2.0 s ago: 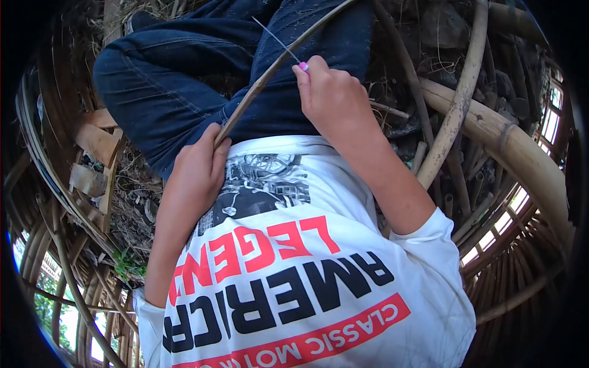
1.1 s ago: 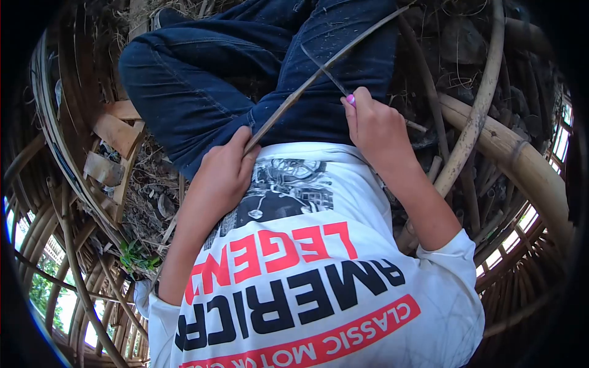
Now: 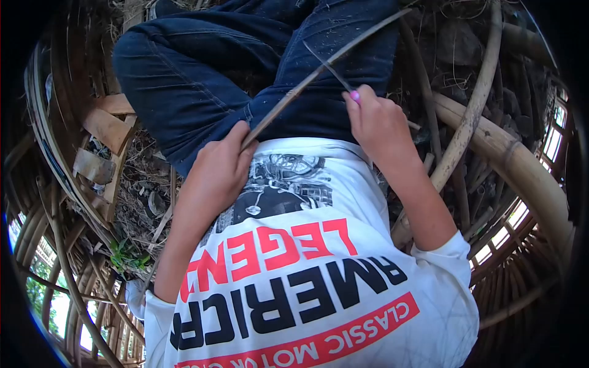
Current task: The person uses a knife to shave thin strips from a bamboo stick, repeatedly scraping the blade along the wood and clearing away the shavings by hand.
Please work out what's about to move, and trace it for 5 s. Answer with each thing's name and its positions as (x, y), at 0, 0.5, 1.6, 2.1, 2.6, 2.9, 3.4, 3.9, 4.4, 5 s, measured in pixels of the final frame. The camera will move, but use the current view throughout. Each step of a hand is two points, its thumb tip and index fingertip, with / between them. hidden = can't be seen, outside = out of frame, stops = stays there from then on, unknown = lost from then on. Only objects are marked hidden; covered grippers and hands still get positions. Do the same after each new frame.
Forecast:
thin bamboo stick: (289, 97) (279, 87) (291, 97) (300, 95) (302, 94) (306, 92) (307, 90) stops
knife with pink handle: (340, 78) (369, 64) (331, 60) (340, 62) (348, 69) (338, 55) (342, 59) (345, 64) (336, 51) (338, 54)
left hand: (251, 137)/(244, 136) (250, 134)/(242, 134) (259, 135)/(241, 149) (263, 142)/(258, 157) (275, 148)/(266, 152) (278, 142)/(268, 146) (281, 143)/(270, 148) (274, 148)/(269, 150) (277, 148)/(274, 145) (277, 147)/(269, 149)
right hand: (341, 87)/(355, 95) (371, 76)/(381, 89) (335, 77)/(341, 84) (345, 82)/(356, 91) (349, 86)/(360, 96) (344, 73)/(361, 84) (346, 75)/(360, 86) (352, 82)/(369, 90) (345, 70)/(360, 80) (348, 74)/(366, 84)

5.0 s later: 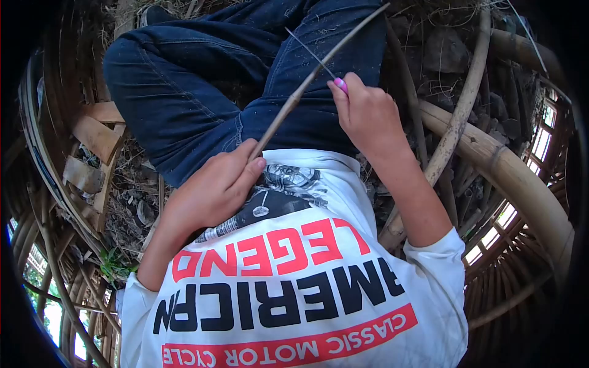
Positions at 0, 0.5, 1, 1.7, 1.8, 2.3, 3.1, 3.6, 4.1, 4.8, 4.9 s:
knife with pink handle: (325, 67) (323, 67) (336, 83) (315, 61) (323, 71) (317, 64) (331, 71) (332, 60) (345, 51) (378, 17) (381, 15)
right hand: (335, 87)/(352, 96) (330, 84)/(347, 91) (333, 91)/(351, 99) (331, 82)/(349, 88) (333, 89)/(351, 95) (330, 80)/(346, 85) (341, 86)/(359, 91) (336, 71)/(355, 79) (354, 65)/(370, 71) (384, 26)/(395, 34) (387, 23)/(397, 31)

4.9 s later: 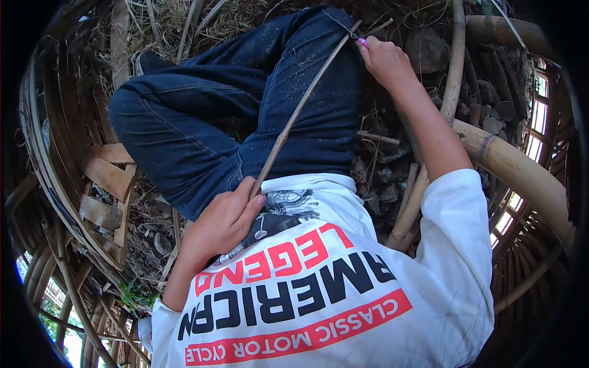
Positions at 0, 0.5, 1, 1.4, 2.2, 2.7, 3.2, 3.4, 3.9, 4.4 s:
thin bamboo stick: (281, 140) (282, 137) (282, 126) (280, 125) (277, 129) (278, 129) (272, 127) (276, 126) stops
knife with pink handle: (352, 34) (370, 30) (389, 58) (402, 36) (292, 93) (296, 88) (302, 85) (328, 66) (292, 82) (305, 88)
left hand: (261, 193)/(252, 193) (261, 193)/(253, 192) (263, 179)/(252, 180) (260, 178)/(261, 174) (259, 183)/(259, 181) (256, 193)/(260, 184) (251, 190)/(259, 180) (253, 193)/(259, 186) (256, 192)/(257, 184) (257, 191)/(257, 182)
right hand: (359, 42)/(371, 46) (374, 33)/(382, 41) (384, 57)/(380, 67) (402, 49)/(383, 55) (305, 103)/(316, 113) (308, 99)/(327, 103) (313, 95)/(326, 106) (333, 73)/(344, 86) (304, 91)/(323, 106) (313, 98)/(325, 112)

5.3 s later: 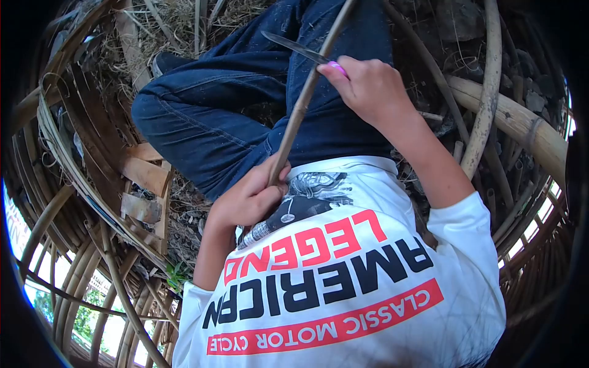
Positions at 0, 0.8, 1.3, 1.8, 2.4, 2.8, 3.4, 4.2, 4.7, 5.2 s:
thin bamboo stick: (300, 110) (301, 111) (300, 108) (296, 107) (300, 97) (302, 103) (298, 107) (241, 91) (249, 73) (249, 72)
knife with pink handle: (314, 56) (326, 58) (316, 50) (310, 45) (309, 39) (321, 42) (321, 43) outside outside hidden
left hand: (284, 188)/(282, 178) (282, 185)/(282, 174) (285, 187)/(284, 176) (284, 189)/(282, 180) (283, 189)/(283, 175) (290, 177)/(286, 166) (286, 187)/(283, 177) (255, 200)/(247, 183) (255, 227)/(257, 200) (251, 235)/(249, 215)
right hand: (323, 67)/(346, 77) (328, 67)/(349, 76) (321, 60)/(343, 68) (317, 56)/(341, 64) (320, 50)/(345, 57) (327, 54)/(354, 59) (328, 55)/(358, 53) outside outside unknown

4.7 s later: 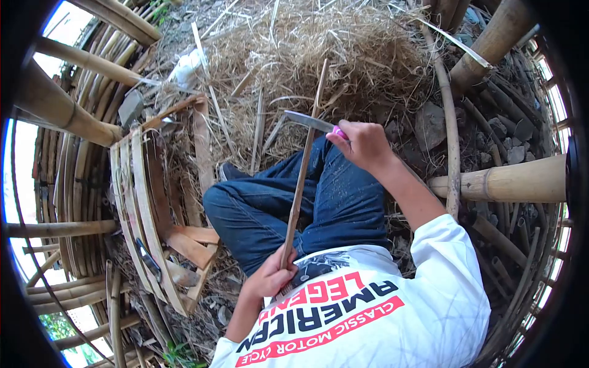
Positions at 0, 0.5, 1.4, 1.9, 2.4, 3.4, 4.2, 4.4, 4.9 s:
thin bamboo stick: (299, 189) (299, 188) (276, 183) (272, 178) (244, 168) (265, 175) (301, 182) (315, 175) (310, 182)
knife with pink handle: (324, 126) (333, 81) (292, 79) (327, 70) (324, 117) (316, 128) (312, 138) (312, 145) (317, 144)
left hand: (291, 272)/(295, 255) (286, 281)/(288, 266) (277, 275)/(279, 260) (271, 270)/(268, 257) (264, 244)/(255, 242) (278, 230)/(269, 228) (298, 227)/(293, 224) (306, 224)/(303, 217) (302, 225)/(299, 225)
right hand: (327, 134)/(345, 134) (339, 87)/(357, 89) (299, 85)/(317, 86) (332, 75)/(350, 84) (332, 123)/(335, 128) (323, 131)/(332, 136) (321, 149)/(326, 147) (323, 153)/(327, 148) (327, 151)/(328, 146)

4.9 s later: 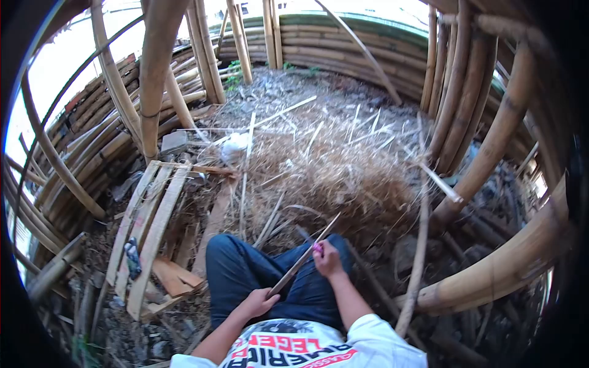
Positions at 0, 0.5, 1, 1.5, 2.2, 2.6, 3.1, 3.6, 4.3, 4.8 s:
thin bamboo stick: (296, 266) (278, 261) (277, 266) (289, 257) (283, 289) (278, 296) (277, 298) stops
knife with pink handle: (311, 241) (273, 257) (281, 256) (296, 242) (303, 275) (297, 280) stops
left hand: (279, 294)/(276, 294) (268, 283)/(265, 289) (265, 286)/(263, 292) (263, 290)/(260, 295) (259, 307)/(254, 308) (257, 309)/(251, 313) (258, 311)/(253, 314) (259, 313)/(257, 316) stops
right hand: (317, 248)/(318, 245) (280, 261)/(285, 263) (286, 257)/(298, 263) (296, 250)/(304, 253) (307, 279)/(314, 286) (301, 286)/(308, 293) stops

